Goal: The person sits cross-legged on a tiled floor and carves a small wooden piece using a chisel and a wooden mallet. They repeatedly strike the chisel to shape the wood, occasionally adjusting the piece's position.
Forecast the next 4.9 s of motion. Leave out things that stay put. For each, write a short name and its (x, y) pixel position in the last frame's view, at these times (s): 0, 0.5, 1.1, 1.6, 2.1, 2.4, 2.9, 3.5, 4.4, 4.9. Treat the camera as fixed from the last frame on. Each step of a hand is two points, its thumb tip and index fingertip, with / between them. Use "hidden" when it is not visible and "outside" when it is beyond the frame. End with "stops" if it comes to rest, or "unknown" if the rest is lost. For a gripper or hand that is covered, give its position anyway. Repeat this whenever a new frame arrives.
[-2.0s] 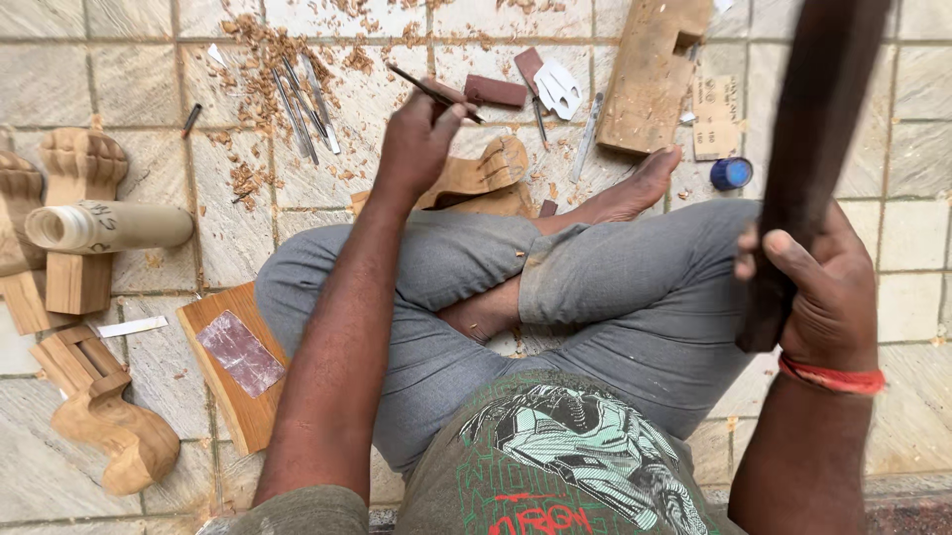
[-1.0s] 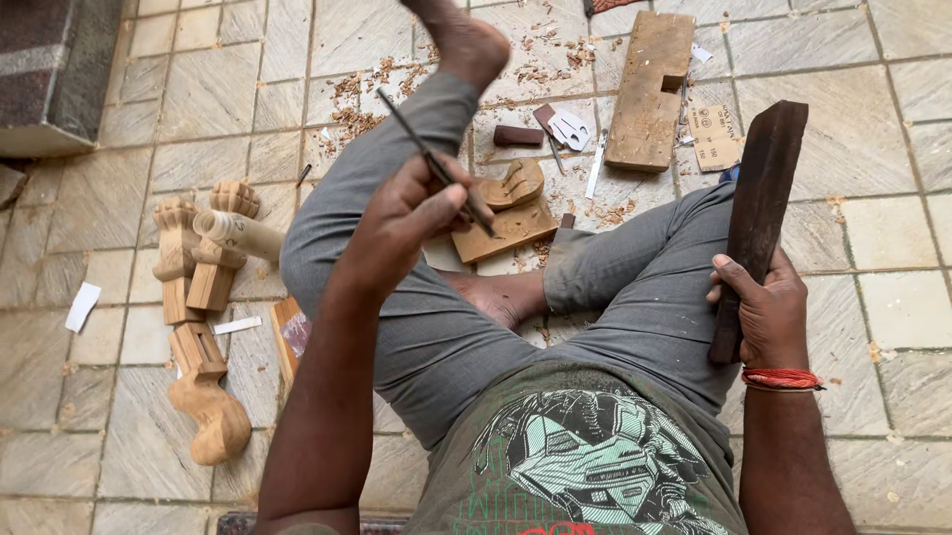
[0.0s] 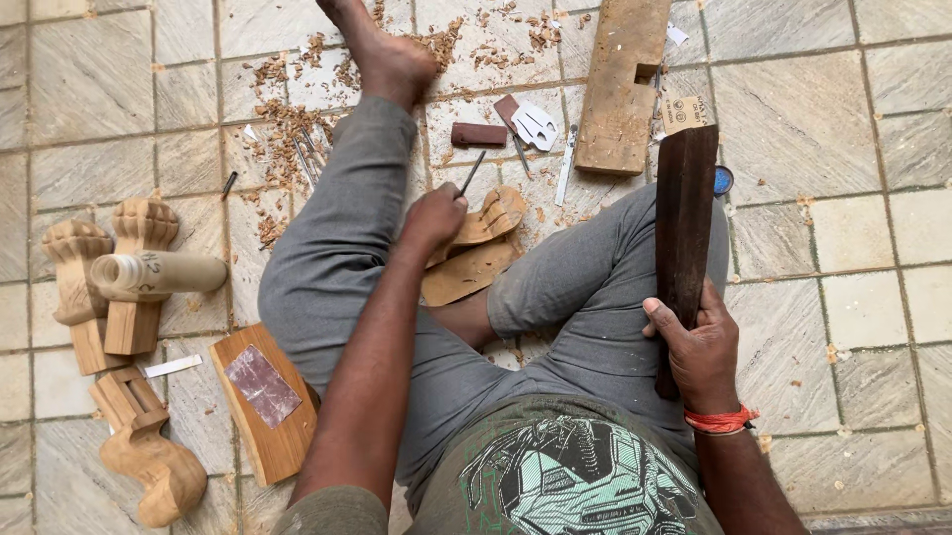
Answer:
dark wooden mallet stick: (684, 253) (677, 238) (602, 133) (389, 122) (423, 132) (422, 129) (454, 105) (506, 111) (560, 121) (558, 123)
thin dark metal chisel: (467, 178) (482, 139) (431, 187) (432, 181) (446, 181) (444, 178) (449, 168) (469, 161) (498, 146) (493, 146)
left hand: (461, 197)/(453, 196) (487, 159)/(486, 148) (449, 186)/(432, 181) (451, 183)/(434, 178) (460, 187)/(443, 175) (461, 187)/(444, 171) (467, 187)/(451, 170) (478, 185)/(467, 164) (483, 189)/(486, 163) (485, 192)/(482, 163)
right hand: (648, 302)/(667, 269) (642, 291)/(655, 279) (570, 216)/(590, 194) (447, 155)/(410, 91) (444, 124)/(398, 103) (453, 126)/(415, 99) (482, 123)/(453, 99) (520, 146)/(507, 99) (555, 172)/(557, 99) (558, 167)/(558, 96)

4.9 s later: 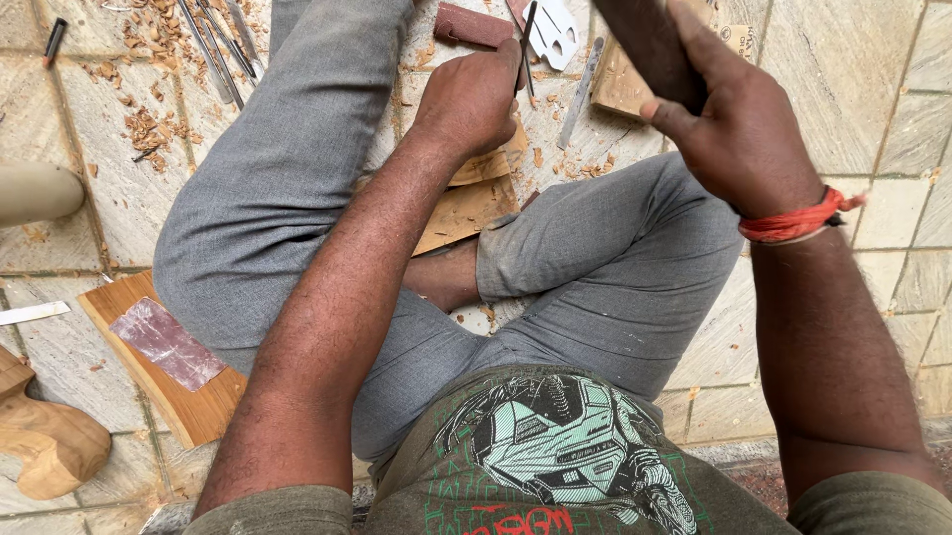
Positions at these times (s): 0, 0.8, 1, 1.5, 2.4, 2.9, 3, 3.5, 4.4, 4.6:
dark wooden mallet stick: (654, 51) (589, 51) (569, 61) (563, 45) (594, 70) (646, 92) (628, 93) (631, 115) (707, 128) (686, 128)
thin dark metal chisel: (524, 51) (484, 77) (479, 86) (475, 82) (508, 70) (528, 67) (533, 69) (553, 82) (447, 143) (443, 148)
left hand: (502, 114)/(505, 73) (487, 112)/(478, 86) (485, 110)/(474, 90) (488, 117)/(477, 93) (499, 117)/(494, 88) (515, 120)/(510, 78) (514, 120)/(516, 84) (514, 120)/(528, 94) (471, 143)/(452, 137) (472, 147)/(447, 142)
right hand: (636, 115)/(667, 8) (612, 91)/outside (595, 98)/(561, 9) (591, 95)/outside (623, 141)/(627, 33) (639, 160)/(679, 57) (638, 173)/(677, 71) (638, 200)/(683, 108) (668, 195)/(712, 124) (648, 197)/(691, 127)

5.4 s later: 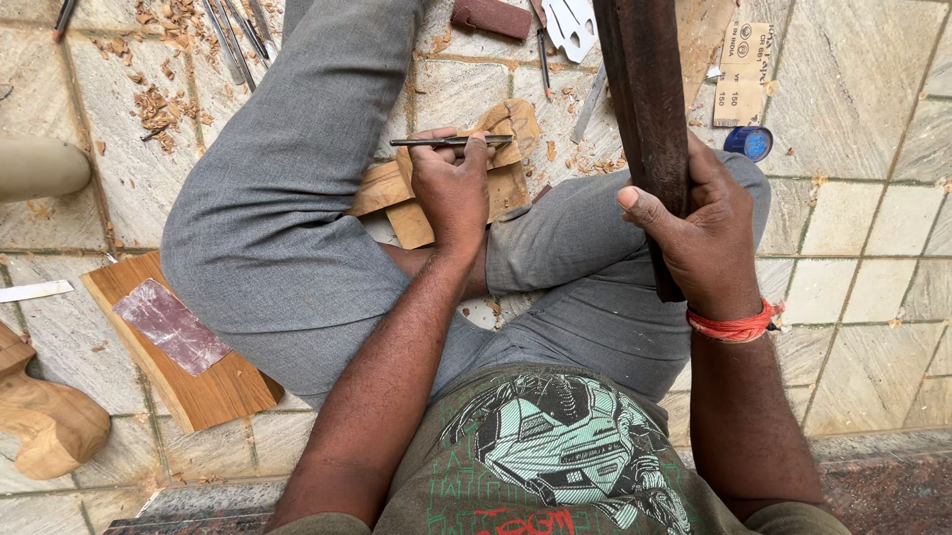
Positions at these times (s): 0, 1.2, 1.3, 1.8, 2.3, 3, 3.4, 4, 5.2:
dark wooden mallet stick: (650, 119) (485, 108) (475, 87) (561, 75) (600, 75) (652, 65) (666, 79) (651, 94) (619, 86)
thin dark metal chisel: (451, 141) (480, 137) (478, 127) (483, 109) (500, 100) (512, 84) (538, 62) (544, 66) (500, 107)
left hand: (477, 138)/(452, 133) (489, 137)/(471, 135) (490, 132)/(468, 125) (498, 124)/(481, 97) (505, 120)/(496, 88) (502, 118)/(514, 84) (509, 117)/(528, 88) (514, 123)/(528, 95) (509, 137)/(495, 106)
right hand: (619, 195)/(654, 125) (537, 100)/(476, 65) (535, 98)/(476, 51) (587, 95)/(548, 3) (618, 108)/(613, 15) (638, 129)/(662, 4) (658, 151)/(692, 34) (668, 174)/(697, 65) (652, 144)/(638, 39)

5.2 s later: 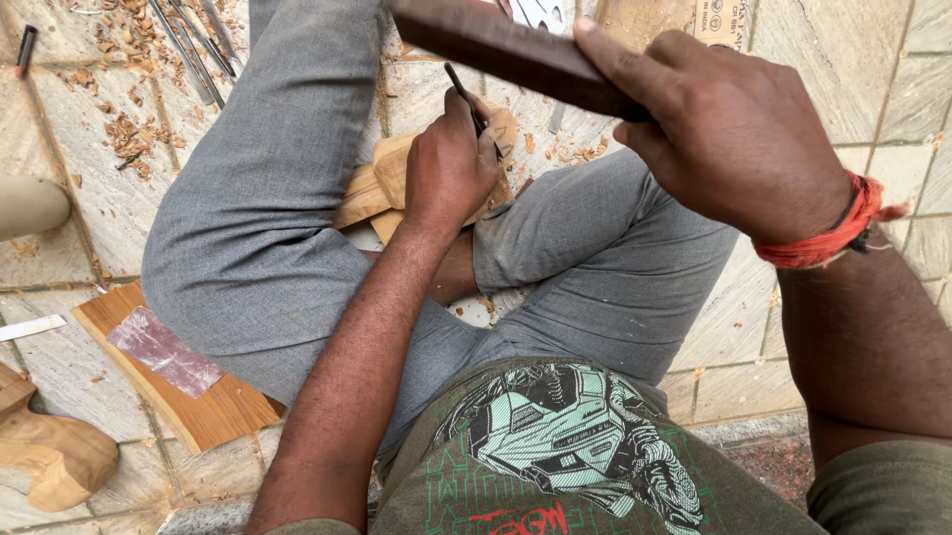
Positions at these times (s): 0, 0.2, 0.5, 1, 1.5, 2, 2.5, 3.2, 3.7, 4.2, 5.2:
dark wooden mallet stick: (573, 77) (572, 93) (616, 80) (670, 126) (636, 78) (499, 68) (538, 72) (588, 54) (617, 66) (629, 95) (747, 238)
thin dark metal chisel: (472, 108) (473, 121) (446, 103) (442, 112) (443, 106) (447, 110) (467, 108) (476, 87) (498, 62) (524, 69) (495, 105)
partly carved wooden paw leg: (400, 171) (400, 171) (400, 171) (400, 171) (400, 171) (400, 171) (400, 171) (400, 171) (400, 171) (400, 171) (486, 134)
left hand: (484, 137)/(467, 108) (486, 141)/(467, 113) (471, 121)/(453, 102) (466, 121)/(448, 106) (466, 123)/(449, 106) (472, 126)/(455, 107) (475, 130)/(460, 106) (479, 126)/(476, 101) (491, 126)/(491, 95) (499, 124)/(504, 105) (482, 162)/(469, 112)
right hand: (615, 132)/(584, 28) (614, 138)/(579, 39) (630, 160)/(642, 36) (669, 205)/(692, 124) (628, 164)/(660, 112) (529, 94)/(479, 9) (574, 92)/(529, 19) (606, 126)/(595, 14) (621, 146)/(642, 36) (628, 183)/(664, 86) (719, 251)/(732, 246)

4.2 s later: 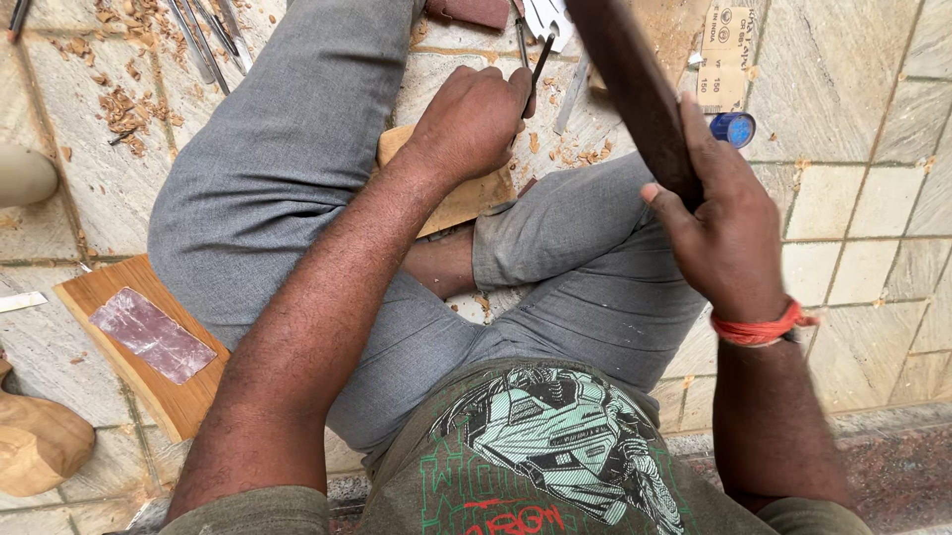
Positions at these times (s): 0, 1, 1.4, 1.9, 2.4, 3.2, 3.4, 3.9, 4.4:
dark wooden mallet stick: (647, 104) (742, 256) (713, 254) (745, 299) (745, 299) (745, 299) (752, 251) (816, 231) (657, 59)
thin dark metal chisel: (538, 71) (507, 105) (478, 105) (470, 23) (410, 146) (380, 60) (400, 26) (425, 36) (432, 29)
partly carved wooden paw leg: (396, 149) (493, 133) (471, 126) (490, 25) (483, 125) (506, 124) stops
left hand: (509, 125)/(516, 106) (489, 161)/(480, 110) (463, 161)/(445, 116) (498, 74)/(448, 55) (455, 136)/(438, 144) (383, 58)/(396, 42) (407, 43)/(406, 1) (429, 74)/(433, 55) (432, 76)/(435, 62)
right hand: (638, 193)/(684, 98) (713, 267)/(726, 262) (677, 279)/(719, 276) (745, 245)/(785, 234) (558, 127)/(537, 86) (785, 194)/(822, 180) (732, 273)/(768, 257) (789, 244)/(793, 235) (636, 142)/(667, 94)

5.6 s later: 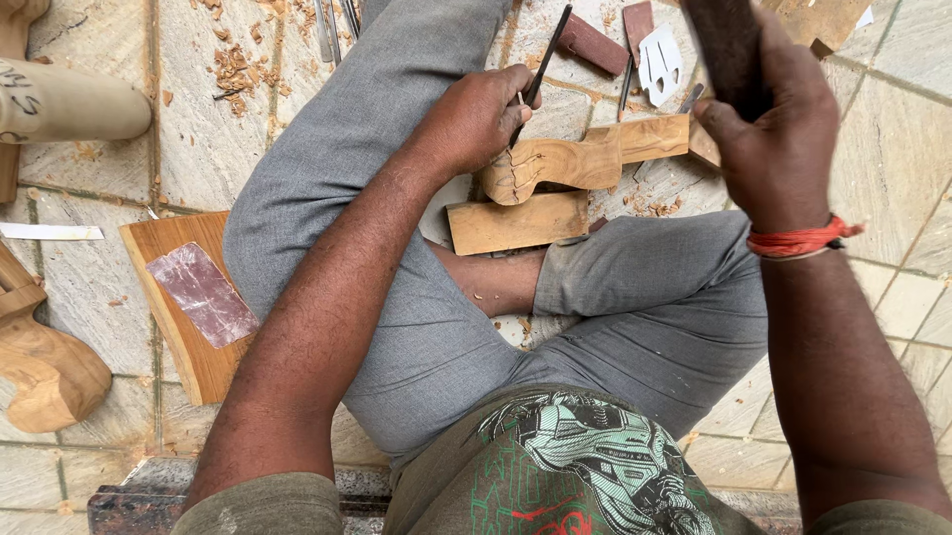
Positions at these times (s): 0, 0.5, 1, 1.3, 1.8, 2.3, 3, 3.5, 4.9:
dark wooden mallet stick: (732, 59) (694, 56) (662, 59) (665, 54) (687, 60) (896, 192) (931, 231) (941, 241) (851, 226)
thin dark metal chisel: (540, 74) (537, 73) (519, 74) (511, 74) (482, 95) (526, 95) (582, 96) (593, 66) (502, 134)
partly carved wooden paw leg: (583, 158) (583, 158) (583, 158) (583, 158) (583, 158) (598, 133) (545, 56) (541, 46) (551, 122)
left hand: (529, 114)/(529, 102) (527, 114)/(521, 104) (515, 115)/(501, 108) (512, 117)/(495, 107) (490, 124)/(486, 117) (593, 183)/(577, 143) (557, 125)/(538, 115) (552, 93)/(532, 88) (515, 163)/(504, 147)
right hand: (695, 114)/(734, 30) (684, 118)/(709, 33) (670, 116)/(686, 30) (667, 111)/(683, 26) (670, 122)/(706, 25) (829, 216)/(838, 186) (852, 234)/(859, 205) (853, 244)/(874, 207) (806, 240)/(818, 215)

